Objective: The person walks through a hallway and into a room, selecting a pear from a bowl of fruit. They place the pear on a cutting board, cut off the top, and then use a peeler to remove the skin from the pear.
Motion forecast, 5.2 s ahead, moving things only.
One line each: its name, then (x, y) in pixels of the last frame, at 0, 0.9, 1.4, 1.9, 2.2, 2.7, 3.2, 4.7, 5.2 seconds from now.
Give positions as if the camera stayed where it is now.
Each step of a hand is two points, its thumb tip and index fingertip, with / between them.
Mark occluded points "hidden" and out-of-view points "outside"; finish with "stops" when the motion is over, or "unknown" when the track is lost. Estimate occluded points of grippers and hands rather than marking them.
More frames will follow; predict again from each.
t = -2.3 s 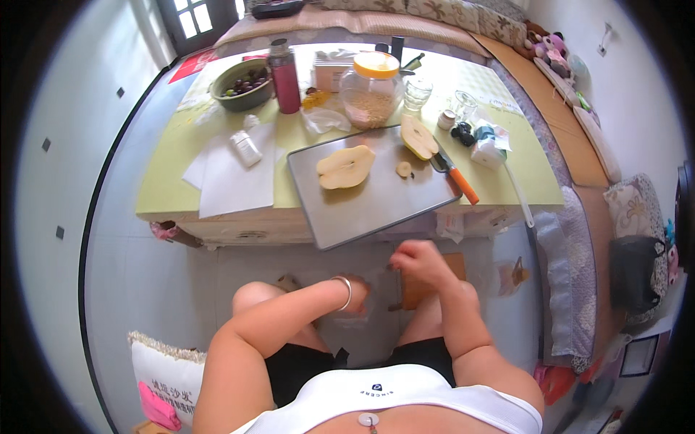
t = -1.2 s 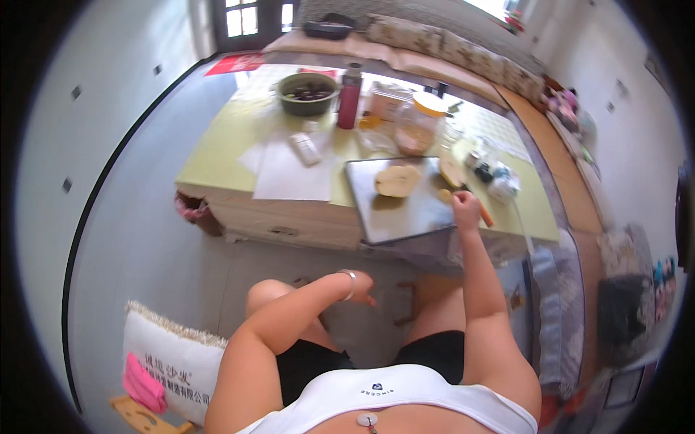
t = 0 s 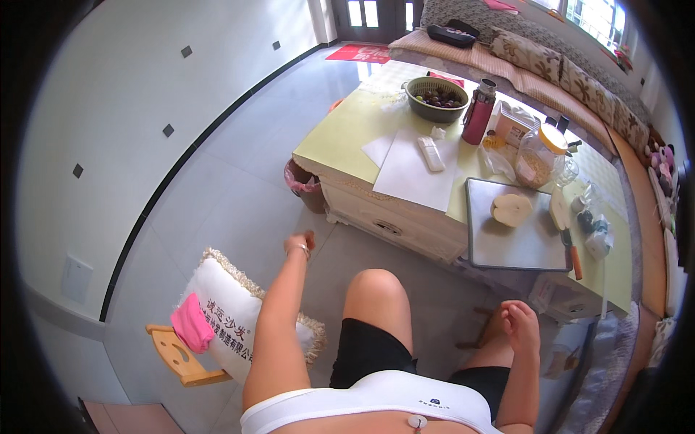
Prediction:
pear half with notched top: (559, 208) (559, 208) (561, 210) (565, 228) (579, 308) (584, 323) (578, 322) (552, 222) (561, 220)
left hand: (314, 228)/(313, 233) (406, 208)/(410, 203) (518, 239)/(522, 237) (532, 233)/(542, 242) (549, 293)/(560, 273) (549, 305)/(553, 277) (542, 303)/(541, 267) (481, 195)/(484, 201) (473, 185)/(478, 190)
right hand: (515, 306)/(509, 305) (560, 248)/(582, 235) (550, 220)/(574, 210) (566, 256)/(566, 209) (573, 337)/(577, 243) (575, 359)/(563, 280) (563, 364)/(560, 259) (537, 238)/(566, 221) (510, 231)/(517, 182)

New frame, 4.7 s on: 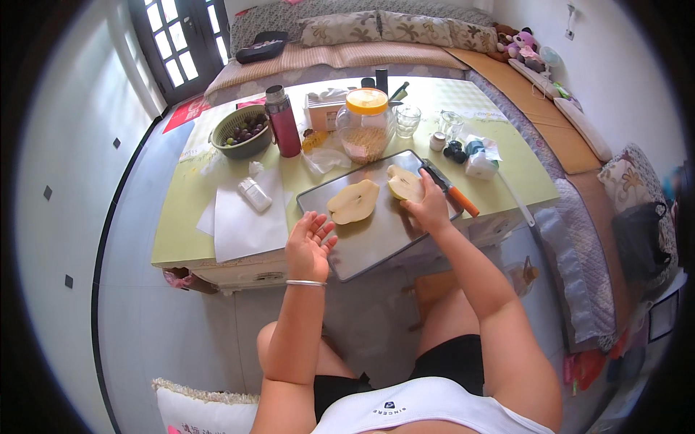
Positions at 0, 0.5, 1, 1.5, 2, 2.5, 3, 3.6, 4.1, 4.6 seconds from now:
pear half with notched top: (405, 184) (403, 184) (403, 184) (403, 184) (403, 184) (403, 184) (395, 186) (341, 209) (333, 214) (337, 216)
pear half: (353, 202) (353, 202) (341, 175) (347, 169) stops
left hand: (304, 214)/(315, 215) (290, 210)/(302, 208) (295, 210)/(300, 206) (364, 279)/(346, 225) (353, 271)/(335, 213) (355, 261)/(323, 212) (357, 237)/(349, 224) (353, 229)/(334, 214) (341, 233)/(324, 223) (347, 240)/(317, 214)
right hand: (403, 205)/(424, 169) (365, 221)/(341, 171) (346, 192)/(348, 144) (361, 224)/(351, 201) (418, 224)/(412, 210) (426, 216)/(428, 195) (395, 206)/(418, 169) (362, 244)/(368, 202) (378, 234)/(375, 213) (390, 174)/(388, 166)

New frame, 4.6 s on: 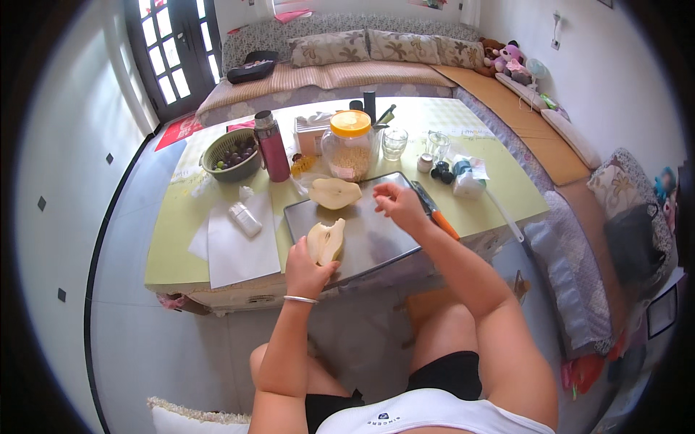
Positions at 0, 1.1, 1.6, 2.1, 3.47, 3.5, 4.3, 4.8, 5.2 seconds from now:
pear half with notched top: (326, 242) (327, 240) (330, 240) (343, 233) (381, 230) (380, 230) (372, 232) (366, 233) (364, 235)
green vegetable peeler: (386, 115) (385, 117) (403, 106) (399, 213) (403, 226) (402, 227) (396, 222) (391, 219) (395, 214)
left hand: (337, 264)/(307, 239) (340, 265)/(305, 235) (340, 256)/(318, 238) (329, 240)/(343, 237) (365, 235)/(373, 231) (364, 235)/(372, 232) (359, 234)/(366, 232) (353, 234)/(359, 233) (350, 235)/(359, 235)
right hand: (378, 197)/(376, 190) (386, 106)/(385, 106) (428, 85)/(431, 83) (415, 233)/(411, 228) (405, 254)/(405, 227) (404, 256)/(403, 229) (399, 248)/(396, 223) (395, 244)/(391, 220) (398, 237)/(394, 213)

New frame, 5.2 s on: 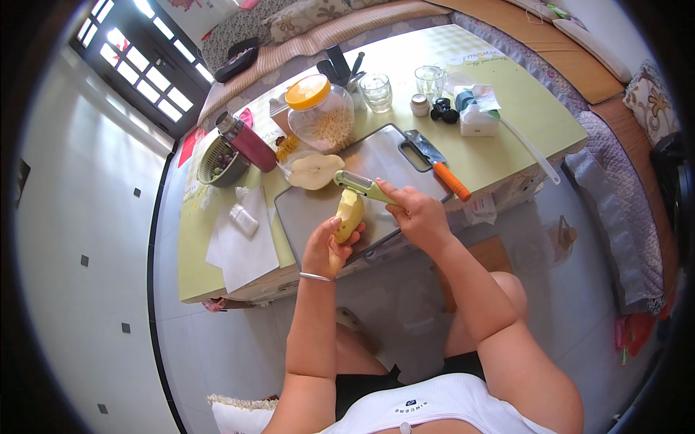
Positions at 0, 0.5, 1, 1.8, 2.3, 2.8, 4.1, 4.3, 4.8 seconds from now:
pear half with notched top: (349, 214) (330, 211) (323, 221) stops
green vegetable peeler: (367, 188) (387, 169) (385, 176) (407, 161) (419, 156) (413, 158) (401, 166) (404, 169) (407, 173)
waste bin with pink liner: (223, 305) (223, 305) (223, 305) (223, 305) (223, 301) (224, 305) (286, 308) (303, 311) (400, 289)
left hand: (334, 217)/(349, 212) (336, 224)/(325, 210) (343, 238)/(300, 211) (209, 334)/(225, 325) (209, 308)/(222, 296) (214, 315)/(222, 309) (256, 317)/(257, 308) (274, 314)/(276, 302) (373, 306)/(370, 300)
right hand: (392, 207)/(380, 181) (406, 192)/(407, 169) (405, 194)/(406, 177) (420, 179)/(424, 164) (430, 178)/(435, 161) (426, 178)/(432, 162) (411, 190)/(415, 176) (416, 198)/(418, 184) (420, 198)/(420, 185)

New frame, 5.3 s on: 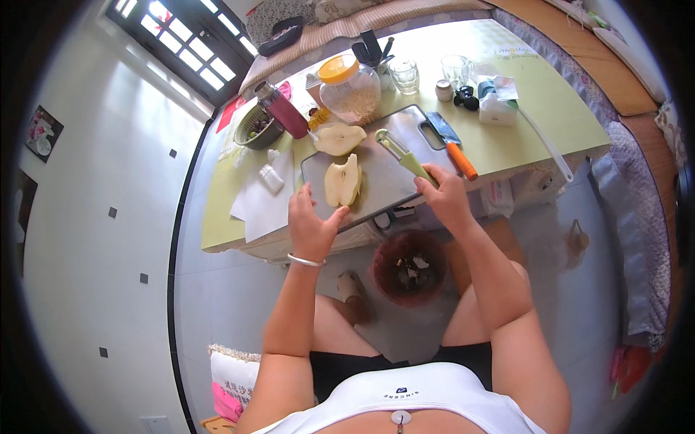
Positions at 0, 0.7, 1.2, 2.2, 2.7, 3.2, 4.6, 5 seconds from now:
green vegetable peeler: (405, 157) (384, 163) (385, 168) (367, 179) (364, 178) (362, 181) (351, 177) (360, 169)
left hand: (349, 213)/(317, 191) (330, 188)/(334, 185) (330, 189)/(341, 186) (334, 193)/(351, 187) (332, 192)/(352, 190) (345, 188)/(352, 190) (330, 192)/(350, 188) (329, 197)/(349, 192)
right hand: (419, 180)/(418, 172) (412, 187)/(405, 165) (411, 190)/(402, 168) (393, 199)/(389, 177) (387, 203)/(383, 177) (387, 204)/(381, 180) (382, 195)/(372, 173) (386, 185)/(379, 166)

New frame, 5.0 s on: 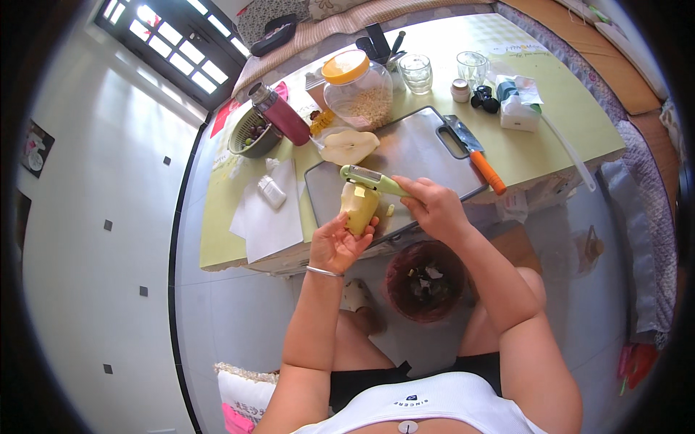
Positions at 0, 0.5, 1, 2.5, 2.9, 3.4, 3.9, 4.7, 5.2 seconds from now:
pear half with notched top: (359, 203) (356, 206) (348, 200) (350, 195) (346, 191) (350, 195) (354, 200) (360, 201) (349, 203)
green vegetable peeler: (375, 181) (379, 175) (360, 193) (391, 177) (353, 211) (358, 206) (370, 186) (385, 180) (398, 160)
left hand: (340, 214)/(361, 206) (335, 217)/(358, 208) (336, 215)/(353, 204) (346, 217)/(359, 199) (329, 212)/(348, 188) (330, 212)/(353, 195) (334, 212)/(364, 199) (337, 217)/(367, 201) (327, 232)/(357, 201)
right hand: (405, 199)/(397, 178) (404, 194)/(400, 174) (396, 212)/(390, 187) (409, 203)/(409, 180) (389, 230)/(378, 204) (397, 221)/(383, 197) (404, 204)/(395, 182) (406, 196)/(402, 178) (429, 182)/(420, 161)

